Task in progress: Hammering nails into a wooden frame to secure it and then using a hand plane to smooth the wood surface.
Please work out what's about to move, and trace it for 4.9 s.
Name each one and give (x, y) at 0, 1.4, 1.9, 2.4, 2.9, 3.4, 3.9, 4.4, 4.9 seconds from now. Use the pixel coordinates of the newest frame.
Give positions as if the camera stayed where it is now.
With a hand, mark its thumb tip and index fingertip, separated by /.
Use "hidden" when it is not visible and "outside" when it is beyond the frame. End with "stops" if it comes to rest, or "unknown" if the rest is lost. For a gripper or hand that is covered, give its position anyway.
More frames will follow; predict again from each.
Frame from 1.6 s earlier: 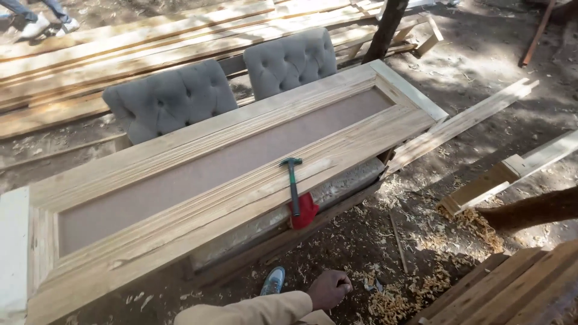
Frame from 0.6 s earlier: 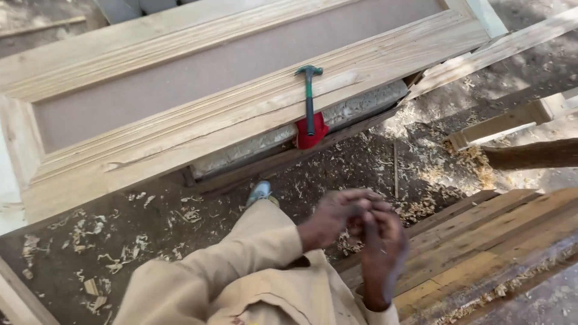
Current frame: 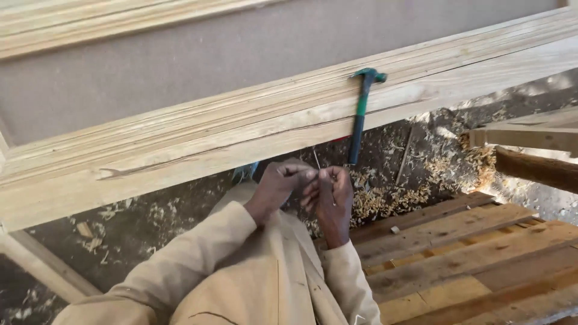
green and black claw hammer: (361, 108) (354, 122) (343, 125) (363, 127) (365, 129) (344, 120) (323, 113) (392, 117) (337, 124)
metal nail: (316, 159) (306, 96) (314, 104) (314, 107) (299, 97) (282, 86) (285, 85) (284, 83) (301, 112)
left hand: (314, 178)/(317, 180) (286, 109)/(298, 99) (294, 110)/(304, 104) (294, 108)/(302, 104) (305, 111)/(315, 107) (270, 82)/(275, 83) (272, 82)/(274, 87) (267, 84)/(275, 85) (280, 108)/(296, 98)
right hand: (326, 174)/(321, 175) (349, 146)/(346, 145) (339, 154)/(347, 131) (350, 155)/(363, 136) (359, 151)/(373, 130) (344, 141)/(352, 119) (313, 142)/(322, 120) (346, 150)/(363, 128) (326, 149)/(337, 124)

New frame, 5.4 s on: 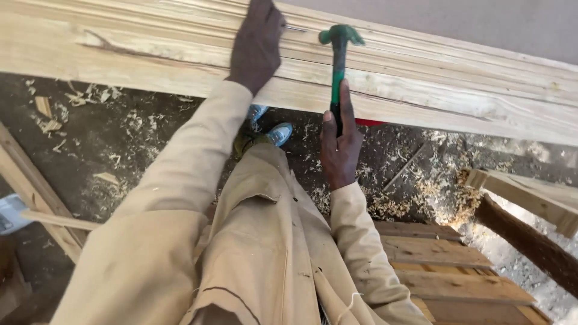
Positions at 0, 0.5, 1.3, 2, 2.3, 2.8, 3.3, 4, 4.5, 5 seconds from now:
green and black claw hammer: (338, 81) (330, 66) (347, 80) (359, 70) (397, 103) (355, 99) (328, 94) (367, 111) (343, 98) (346, 74)
metal nail: (294, 28) (293, 32) (303, 44) (302, 45) (303, 42) (300, 32) (302, 47) stops
left hand: (275, 23)/(280, 27) (269, 28)/(280, 31) (283, 38)/(290, 37) (285, 33)/(288, 40) (284, 31)/(289, 37) (274, 36)/(288, 37) (277, 39)/(287, 44) (277, 46)/(290, 48) (276, 40)/(287, 44) (271, 43)/(287, 42)
right hand: (329, 115)/(346, 84) (326, 97)/(342, 67) (335, 116)/(355, 84) (348, 109)/(367, 80) (354, 121)/(380, 100) (345, 137)/(361, 107) (323, 122)/(338, 97) (351, 139)/(370, 113) (335, 132)/(352, 102) (336, 110)/(354, 82)

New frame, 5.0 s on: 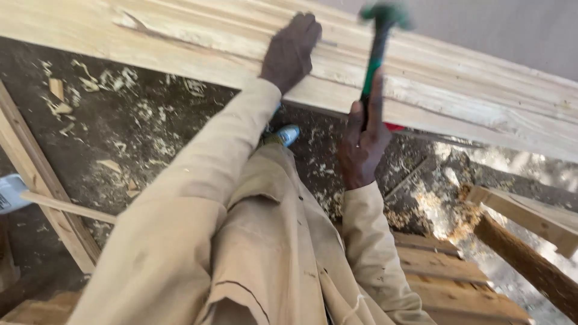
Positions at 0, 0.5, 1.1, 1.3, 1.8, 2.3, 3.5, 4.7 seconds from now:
green and black claw hammer: (372, 68) (378, 84) (391, 103) (382, 105) (202, 44) outside (224, 71) (232, 59)
metal nail: (327, 43) (333, 44) (335, 75) (332, 80) outside outside (230, 15) hidden
left hand: (295, 38)/(312, 38) (310, 56)/(320, 53) (324, 71)/(331, 66) (315, 73)/(327, 65) outside outside (205, 11)/(215, 7) (227, 8)/(236, 3)
right hand: (359, 103)/(380, 76) (363, 127)/(381, 103) (374, 131)/(401, 107) (363, 127)/(392, 106) (169, 74)/(223, 60) (92, 27)/(123, 1) (193, 91)/(233, 84) (212, 78)/(241, 62)

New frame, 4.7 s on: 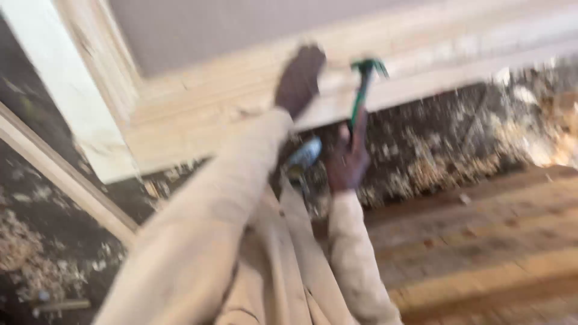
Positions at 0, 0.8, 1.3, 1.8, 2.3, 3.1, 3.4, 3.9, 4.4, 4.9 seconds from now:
green and black claw hammer: (360, 99) (283, 117) (269, 101) (276, 102) (278, 117) (268, 116) (305, 112) (292, 133) (269, 137) (216, 143)
metal nail: hidden (251, 79) (249, 75) (248, 75) (247, 75) (249, 79) (252, 78) (237, 88) (222, 98) (199, 106)
left hand: (316, 62)/(325, 55) (231, 75)/(235, 81) (230, 76)/(238, 79) (230, 72)/(236, 74) (229, 76)/(235, 79) (232, 78)/(237, 79) (231, 81)/(241, 80) (243, 99)/(248, 93) (204, 108)/(215, 101) (181, 105)/(186, 108)
right hand: (349, 121)/(367, 98) (275, 150)/(292, 120) (270, 135)/(283, 108) (276, 136)/(289, 108) (270, 153)/(288, 122) (260, 149)/(273, 124) (282, 157)/(296, 133) (280, 160)/(297, 134) (258, 171)/(279, 142) (215, 178)/(226, 148)

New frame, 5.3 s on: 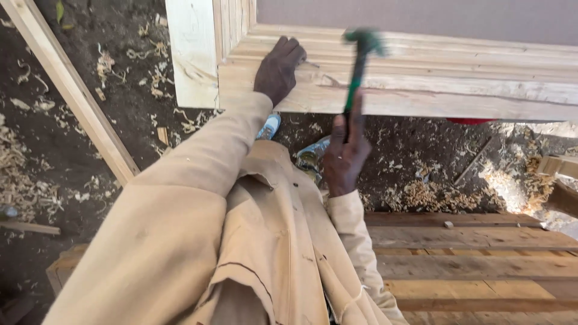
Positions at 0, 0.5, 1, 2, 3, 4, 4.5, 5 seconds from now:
green and black claw hammer: (355, 86) (369, 97) (349, 97) (301, 43) (327, 95) (227, 81) outside outside
metal nail: (312, 64) (314, 58) (299, 47) (268, 23) (277, 47) outside outside outside
left hand: (288, 58)/(298, 61) (298, 69)/(305, 68) (298, 73)/(307, 73) (246, 25)/(256, 24) (266, 34)/(270, 37) outside outside outside
right hand: (339, 119)/(359, 95) (352, 132)/(370, 111) (338, 123)/(355, 100) (294, 85)/(308, 58) (312, 120)/(333, 95) (194, 77)/(230, 87) outside outside

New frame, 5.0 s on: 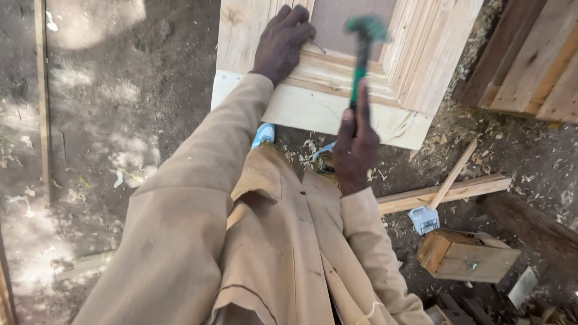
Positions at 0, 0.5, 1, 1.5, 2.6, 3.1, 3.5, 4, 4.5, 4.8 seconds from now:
green and black claw hammer: (359, 77) (376, 91) (388, 101) (418, 88) (392, 108) (443, 123) (394, 123) (417, 131) (400, 118) (413, 126)
metal nail: (318, 47) (317, 36) (362, 52) (361, 54) (364, 70) (363, 69) (372, 79) (383, 90) stops
left hand: (308, 29)/(307, 31) (295, 52)/(303, 45) (347, 41)/(355, 43) (349, 39)/(353, 42) (339, 71)/(351, 69) (338, 71)/(350, 69) (343, 96)/(351, 90) (357, 88)/(370, 84) (358, 89)/(368, 84) (351, 91)/(365, 83)
right hand: (349, 111)/(364, 84) (359, 130)/(375, 106) (373, 129)/(392, 108) (391, 121)/(416, 101) (372, 136)/(392, 118) (396, 145)/(432, 135) (376, 155)/(394, 137) (399, 154)/(420, 138) (387, 145)/(404, 127) (390, 151)/(415, 137)

